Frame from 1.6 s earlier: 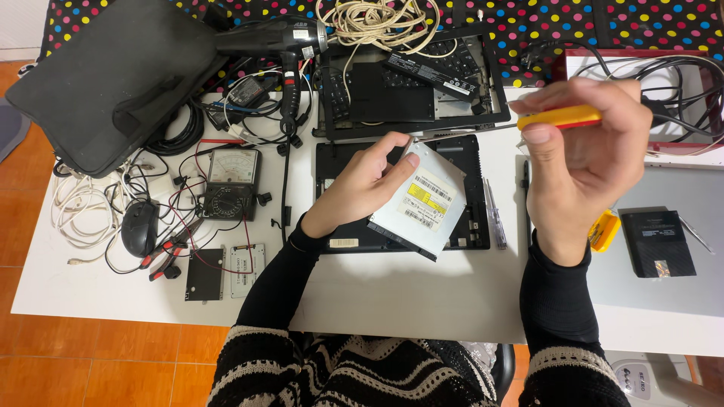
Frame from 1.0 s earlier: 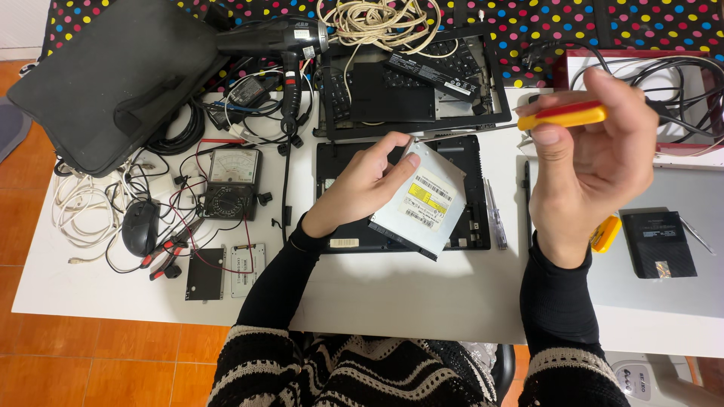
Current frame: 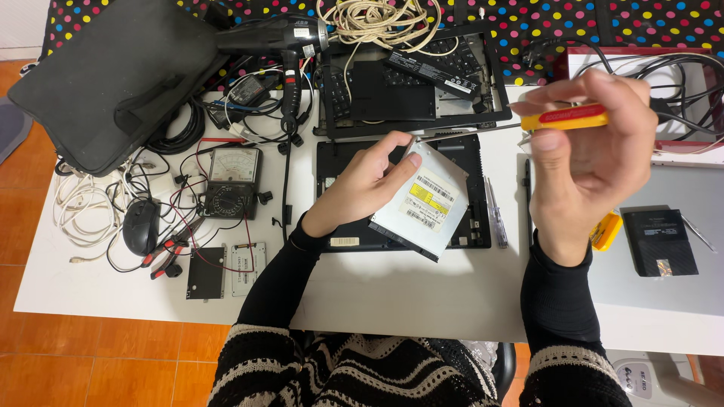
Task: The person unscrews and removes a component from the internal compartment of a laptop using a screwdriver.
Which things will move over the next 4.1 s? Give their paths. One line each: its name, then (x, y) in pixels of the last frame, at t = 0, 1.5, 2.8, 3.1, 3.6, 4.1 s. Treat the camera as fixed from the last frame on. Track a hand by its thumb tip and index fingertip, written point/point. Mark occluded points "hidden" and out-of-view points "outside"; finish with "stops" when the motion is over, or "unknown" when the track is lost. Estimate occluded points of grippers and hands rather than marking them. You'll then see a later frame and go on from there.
right hand: (542, 122)/(593, 86) (553, 119)/(605, 76) (541, 128)/(586, 98) (555, 119)/(596, 88) (545, 114)/(596, 85) (551, 112)/(597, 74)

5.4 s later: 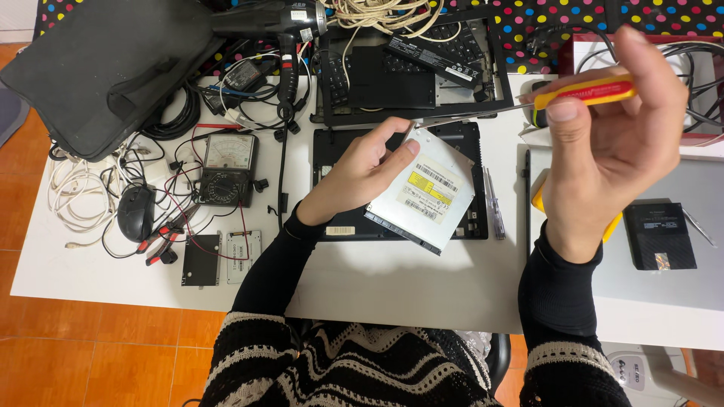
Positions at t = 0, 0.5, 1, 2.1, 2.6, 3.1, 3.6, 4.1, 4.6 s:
yellow and red screwdriver: (537, 103) (536, 104) (545, 101) (545, 99) (534, 116) (536, 111) (536, 109) (535, 114) (555, 109)
left hand: (416, 151)/(419, 141) (419, 151)/(422, 143) (419, 151)/(421, 140) (421, 146)/(428, 138) (425, 152)/(426, 148) (427, 155)/(427, 149) (427, 151)/(421, 153) (425, 149)/(413, 157) (424, 147)/(412, 159)
right hand: (557, 107)/(621, 54) (566, 108)/(628, 53) (573, 107)/(640, 54) (574, 104)/(625, 53) (548, 117)/(592, 88) (552, 111)/(602, 72) (564, 114)/(611, 72) (553, 113)/(606, 80) (565, 117)/(620, 91)

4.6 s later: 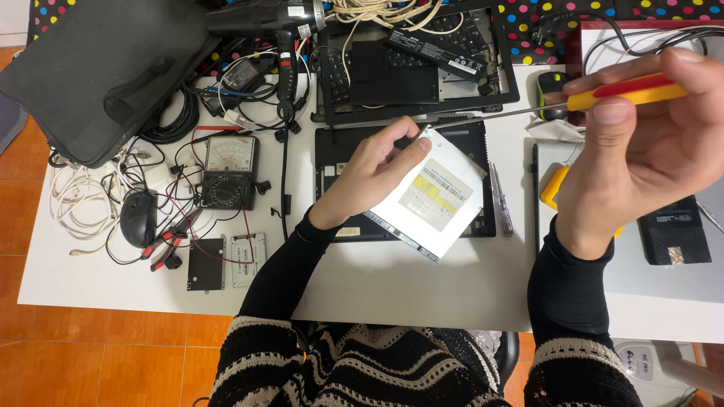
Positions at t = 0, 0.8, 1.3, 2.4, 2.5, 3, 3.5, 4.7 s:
yellow and red screwdriver: (568, 103) (530, 131) (565, 117) (563, 117) (563, 117) (559, 114) (523, 131) (530, 130)
right hand: (579, 111)/(640, 83) (539, 126)/(600, 102) (566, 121)/(616, 99) (573, 124)/(631, 95) (570, 124)/(634, 93) (571, 125)/(636, 94) (539, 139)/(598, 106) (550, 133)/(602, 103)

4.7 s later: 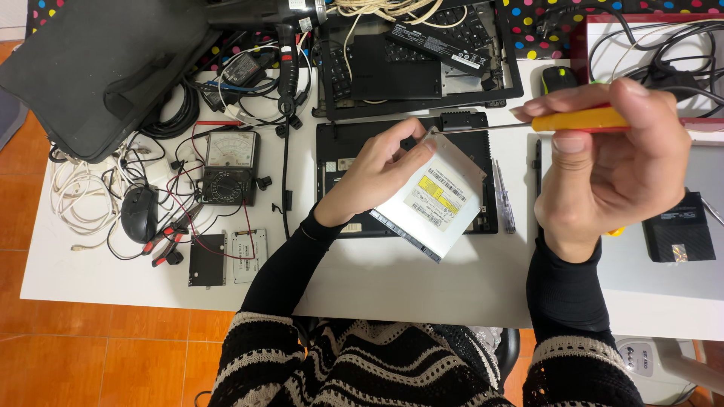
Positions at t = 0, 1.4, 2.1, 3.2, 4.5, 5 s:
yellow and red screwdriver: (537, 124) (552, 118) (541, 123) (522, 133) (534, 120) (535, 120)
right hand: (559, 128)/(614, 97) (569, 126)/(634, 90) (561, 129)/(623, 93) (529, 149)/(578, 116) (563, 124)/(610, 80) (553, 124)/(608, 90)

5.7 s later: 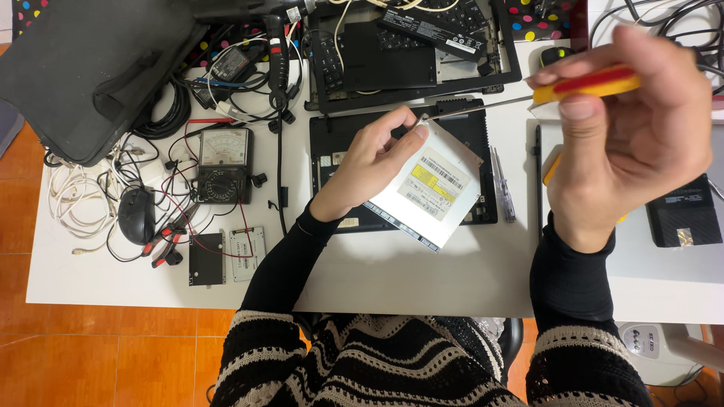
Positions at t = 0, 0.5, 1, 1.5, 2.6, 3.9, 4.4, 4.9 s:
yellow and red screwdriver: (537, 96) (539, 93) (545, 88) (541, 91) (559, 87) (516, 110) (518, 112) (529, 111)
right hand: (577, 91)/(623, 45) (567, 87)/(610, 54) (573, 83)/(617, 45) (579, 80)/(625, 37) (579, 82)/(618, 47) (517, 119)/(567, 82) (527, 112)/(564, 75) (548, 112)/(592, 80)

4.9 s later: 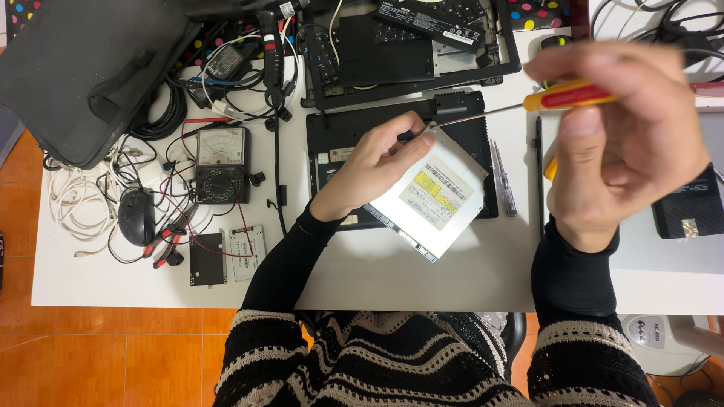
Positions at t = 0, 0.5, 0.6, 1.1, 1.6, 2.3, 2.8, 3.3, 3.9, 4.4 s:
yellow and red screwdriver: (528, 103) (534, 110) (537, 106) (530, 108) (533, 110) (533, 105) (542, 99) (546, 99) (565, 100) (546, 99)
right hand: (549, 104)/(596, 69) (562, 111)/(596, 81) (580, 117)/(603, 77) (560, 114)/(603, 79) (545, 120)/(601, 73) (536, 121)/(595, 74) (584, 91)/(624, 53) (586, 92)/(631, 46) stops

